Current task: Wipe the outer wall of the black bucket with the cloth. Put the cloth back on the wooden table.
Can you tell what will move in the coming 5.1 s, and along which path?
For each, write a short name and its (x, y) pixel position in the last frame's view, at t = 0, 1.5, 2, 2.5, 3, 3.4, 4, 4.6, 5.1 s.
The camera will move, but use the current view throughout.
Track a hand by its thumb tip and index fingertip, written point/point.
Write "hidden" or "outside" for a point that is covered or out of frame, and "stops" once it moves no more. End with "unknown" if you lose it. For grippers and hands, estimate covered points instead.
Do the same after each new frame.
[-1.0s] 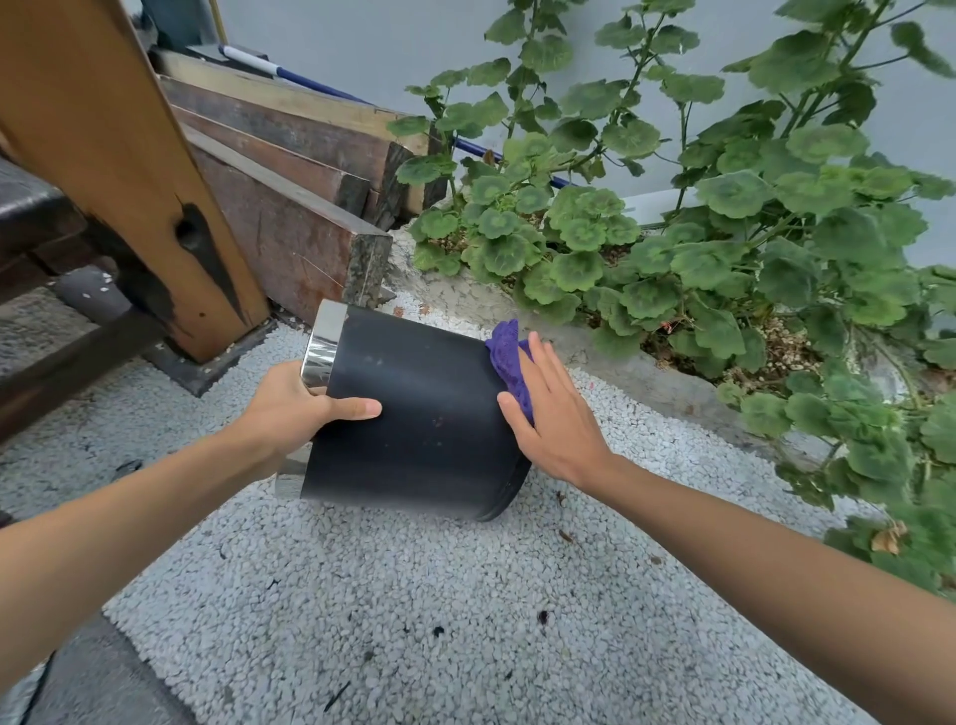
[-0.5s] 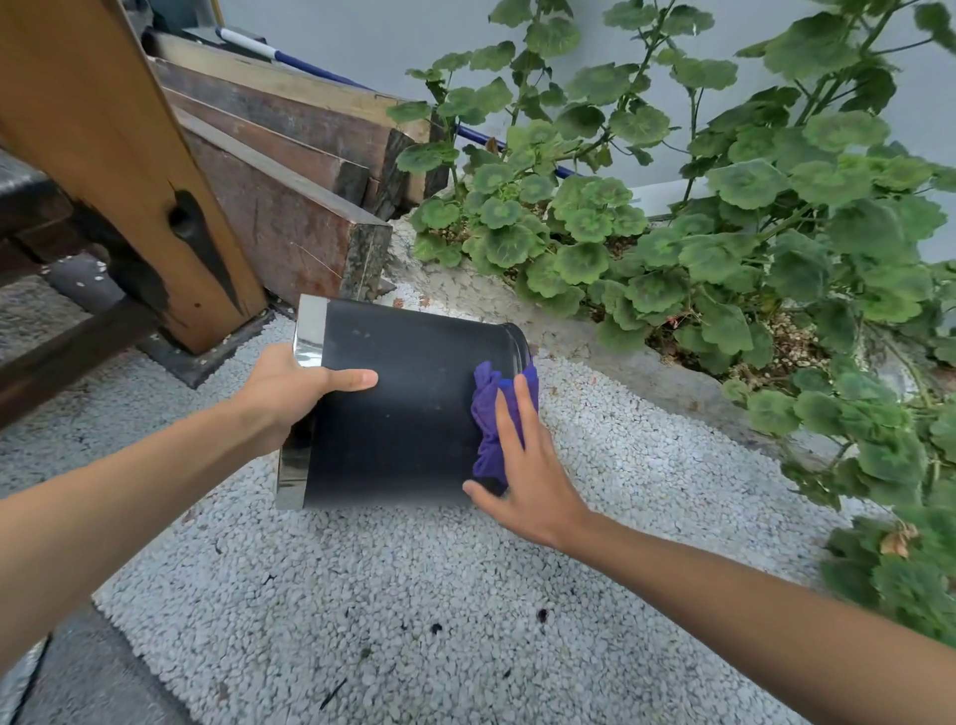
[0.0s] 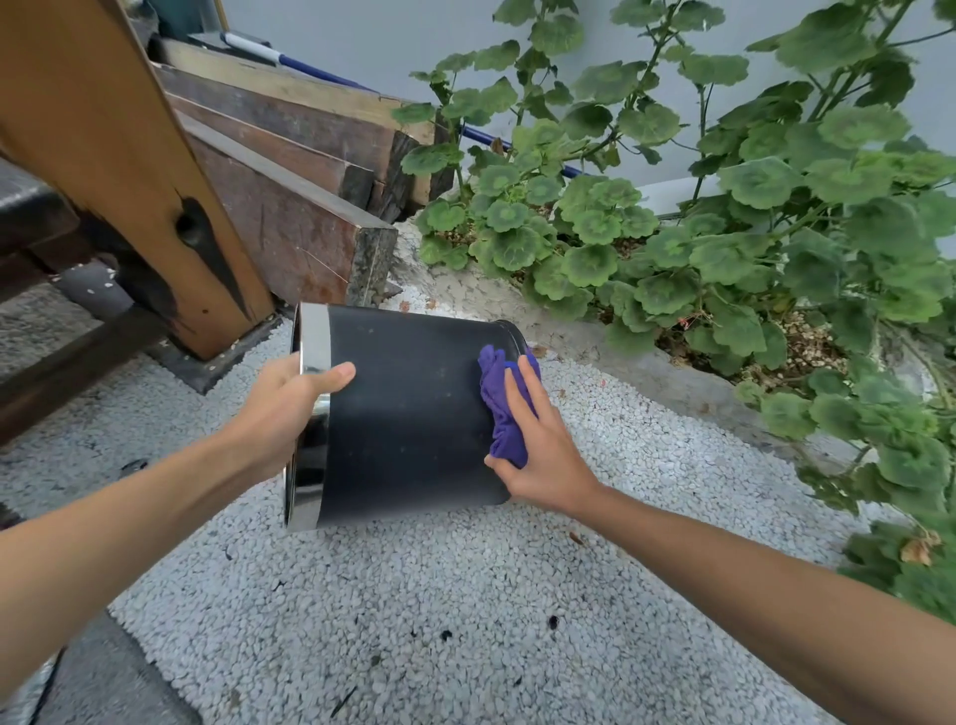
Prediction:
black bucket with silver rim: (403, 413) (414, 441) (439, 434) (417, 442) (403, 434) (411, 428) (440, 405) (395, 353) (426, 348)
purple cloth: (506, 401) (519, 404) (534, 397) (528, 396) (526, 416) (531, 495) (618, 508) (573, 484) (586, 497)
left hand: (350, 372)/(366, 368) (356, 348)/(354, 350) (398, 418)/(401, 422) (375, 366)/(376, 389) (359, 355)/(360, 359) (355, 345)/(359, 343) (464, 344)/(419, 333) (480, 327)/(470, 328) (534, 343)/(516, 348)
right hand: (491, 461)/(503, 371) (508, 411)/(510, 381) (521, 395)/(524, 381) (520, 396)/(534, 426) (511, 454)/(526, 391) (578, 551)/(538, 470) (621, 502)/(616, 480) (574, 471)/(573, 453) (584, 473)/(581, 462)

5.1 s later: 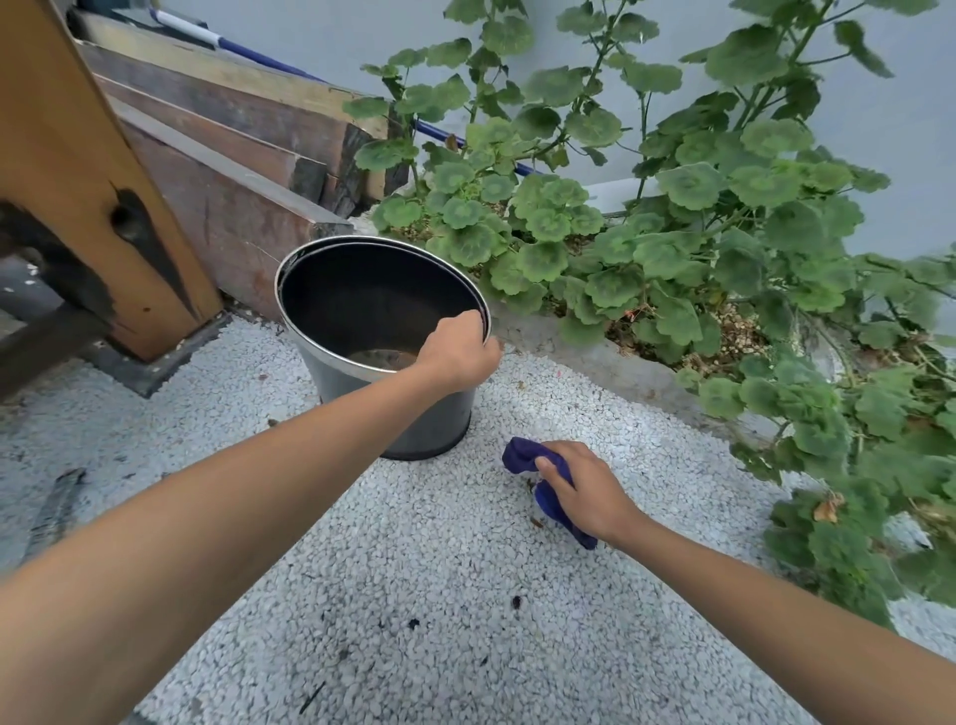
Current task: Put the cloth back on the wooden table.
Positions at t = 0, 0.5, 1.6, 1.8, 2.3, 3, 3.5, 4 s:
purple cloth: (544, 481) (528, 437) (495, 400) (518, 338) outside hidden hidden hidden
left hand: (492, 336)/(475, 341) (524, 441)/(499, 344) (497, 348)/(488, 322) (494, 307)/(473, 294) outside unknown
right hand: (542, 459)/(539, 449) (551, 365)/(502, 382) (502, 322)/(475, 316) (516, 305)/(517, 284) outside unknown

